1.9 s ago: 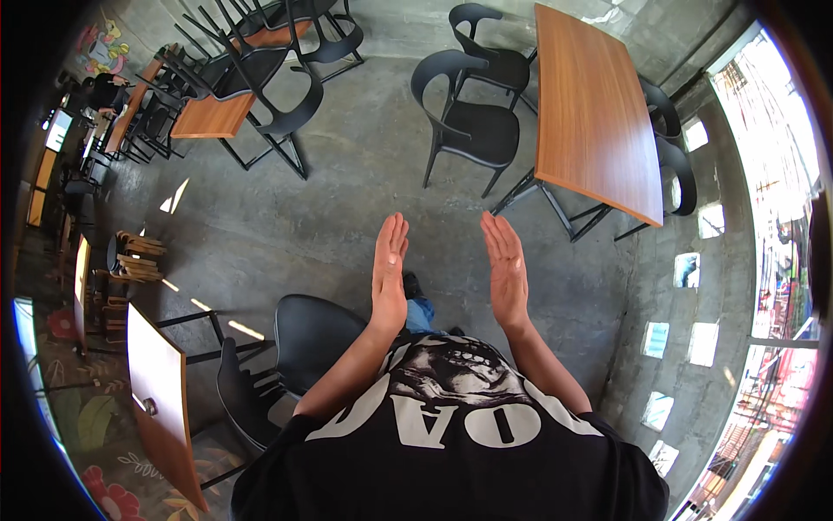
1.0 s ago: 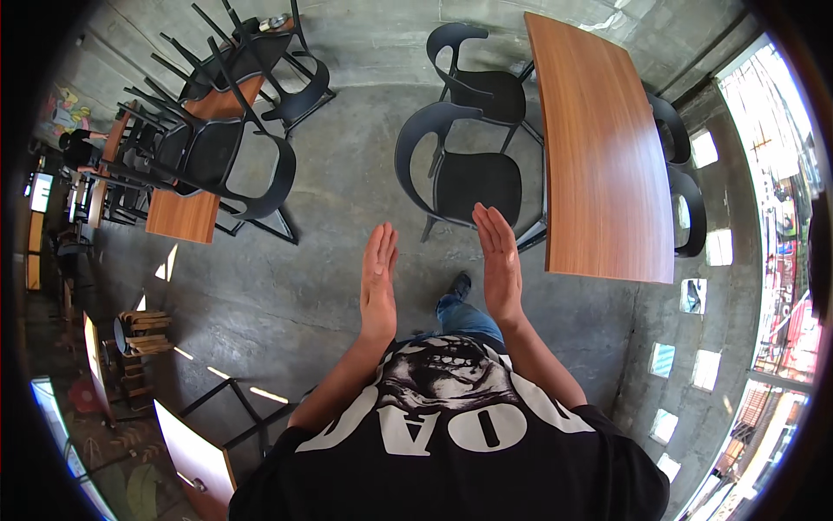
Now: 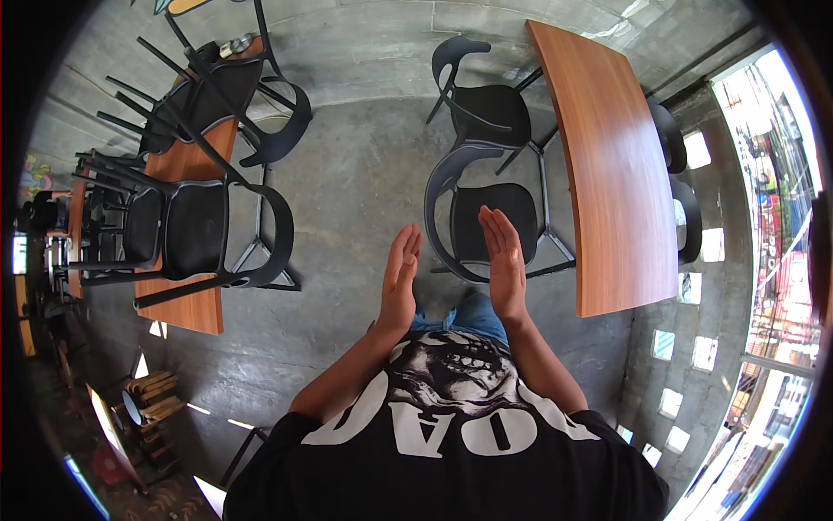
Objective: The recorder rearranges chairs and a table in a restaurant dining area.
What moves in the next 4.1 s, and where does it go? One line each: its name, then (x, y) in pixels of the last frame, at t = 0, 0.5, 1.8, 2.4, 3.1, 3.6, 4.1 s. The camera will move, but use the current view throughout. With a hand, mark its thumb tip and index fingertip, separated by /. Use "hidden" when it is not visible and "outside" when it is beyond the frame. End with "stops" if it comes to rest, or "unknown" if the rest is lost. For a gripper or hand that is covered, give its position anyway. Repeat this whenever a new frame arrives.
black plastic armchair: (474, 219) (474, 219) (429, 217) (379, 206) (389, 207) (381, 208) (377, 210)
left hand: (407, 254)/(407, 226) (457, 290)/(460, 299) (360, 243)/(358, 258) (309, 186)/(304, 193) (318, 207)/(308, 194) (311, 210)/(302, 200) (306, 206)/(298, 203)
right hand: (513, 247)/(497, 210) (486, 170)/(496, 154) (481, 146)/(489, 151) (451, 183)/(456, 188) (448, 178)/(455, 178) (443, 182)/(449, 183) (437, 190)/(443, 192)

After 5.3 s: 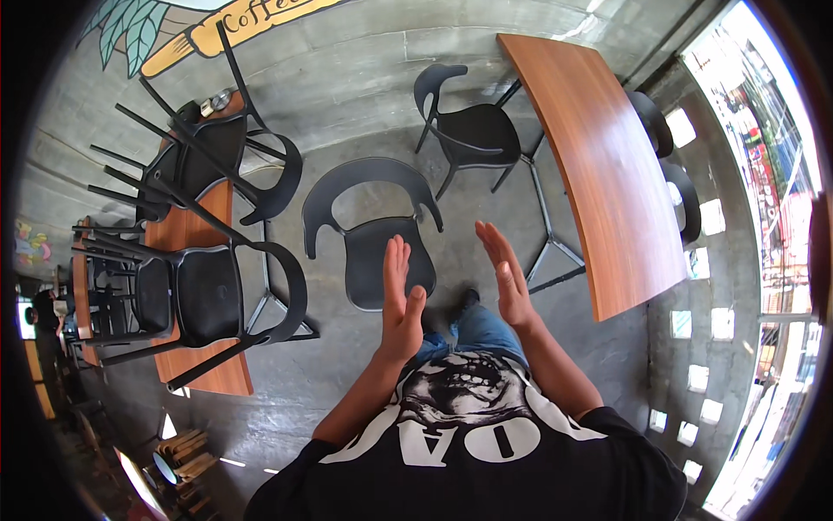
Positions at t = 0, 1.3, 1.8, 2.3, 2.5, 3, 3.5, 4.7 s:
left hand: (417, 289)/(391, 239) (592, 315)/(555, 265) (573, 231)/(536, 190) unknown
right hand: (504, 263)/(490, 226) (648, 278)/(621, 236) (624, 203)/(598, 173) (594, 151)/(568, 130) (583, 126)/(557, 112) (553, 78)/(529, 73) (519, 52)/(499, 52) (454, 89)/(453, 85)

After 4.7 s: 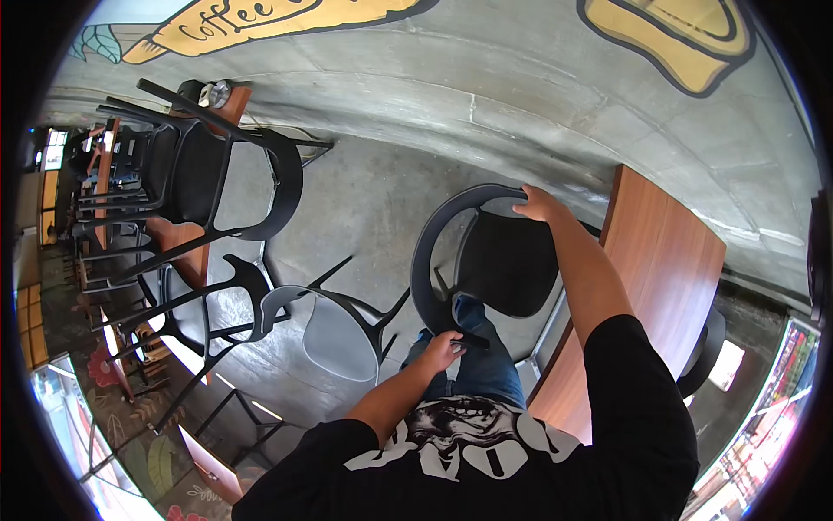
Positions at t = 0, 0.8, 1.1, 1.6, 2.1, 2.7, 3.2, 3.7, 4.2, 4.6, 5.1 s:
black plastic armchair: (495, 260) (462, 248) (446, 276) (443, 368) (453, 436) (420, 482) (379, 496) (376, 515) outside outside outside
left hand: (457, 335)/(458, 334) (387, 309)/(390, 303) (339, 306)/(339, 295) (307, 358)/(315, 344) (318, 444)/(327, 427) (309, 494)/(317, 484) (285, 497)/(293, 488) (289, 519)/(297, 509) outside outside outside/(269, 513)
right hand: (513, 206)/(523, 187) (532, 184)/(544, 187) (566, 219)/(562, 230) (597, 414)/(586, 409) (567, 484)/(564, 480) outside outside outside outside outside outside

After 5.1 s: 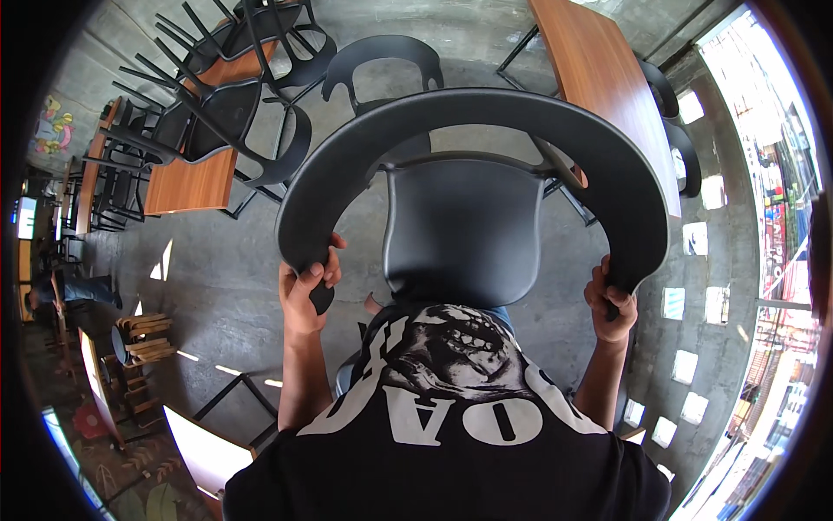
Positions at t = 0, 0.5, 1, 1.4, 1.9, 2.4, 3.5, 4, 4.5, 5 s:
black plastic armchair: (384, 102) (384, 102) (384, 102) (384, 102) (384, 102) (384, 102) (384, 102) (384, 102) (378, 47) (389, 42)
black plastic armchair: (463, 212) (420, 269) (403, 293) (367, 235) (334, 163) (340, 129) (374, 110) (382, 113) (387, 120) (393, 120)
left hand: (320, 268)/(333, 246) (281, 290)/(291, 278) (260, 264)/(269, 254) (248, 177)/(259, 175) (242, 102)/(250, 105) (260, 87)/(265, 90) (318, 96)/(312, 97) (333, 99)/(325, 103) (334, 112)/(333, 115) (338, 109)/(335, 110)
right hand: (613, 293)/(605, 268) (583, 277)/(572, 262) (553, 251)/(546, 250) (519, 176)/(516, 181) unknown

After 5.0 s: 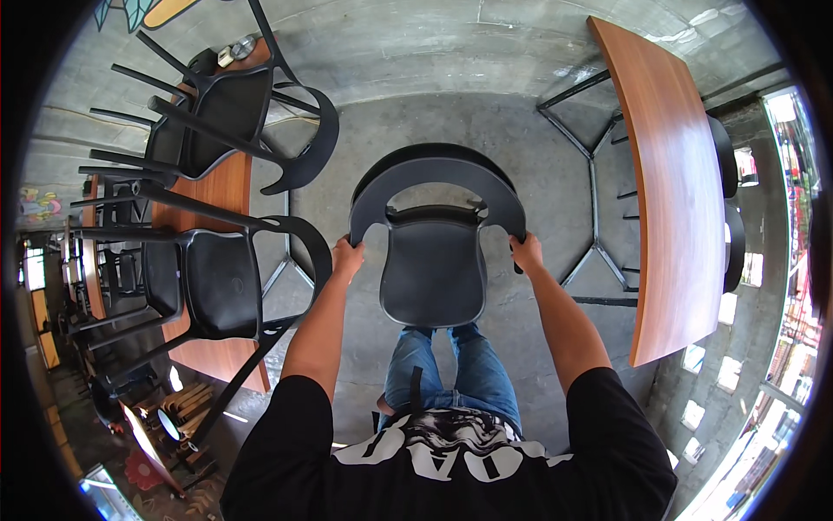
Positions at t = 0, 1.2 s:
black plastic armchair: (436, 214) (460, 265)
black plastic armchair: (435, 255) (457, 288)
left hand: (362, 244)/(357, 238) (389, 275)/(372, 267)
right hand: (509, 237)/(515, 239) (528, 264)/(542, 257)

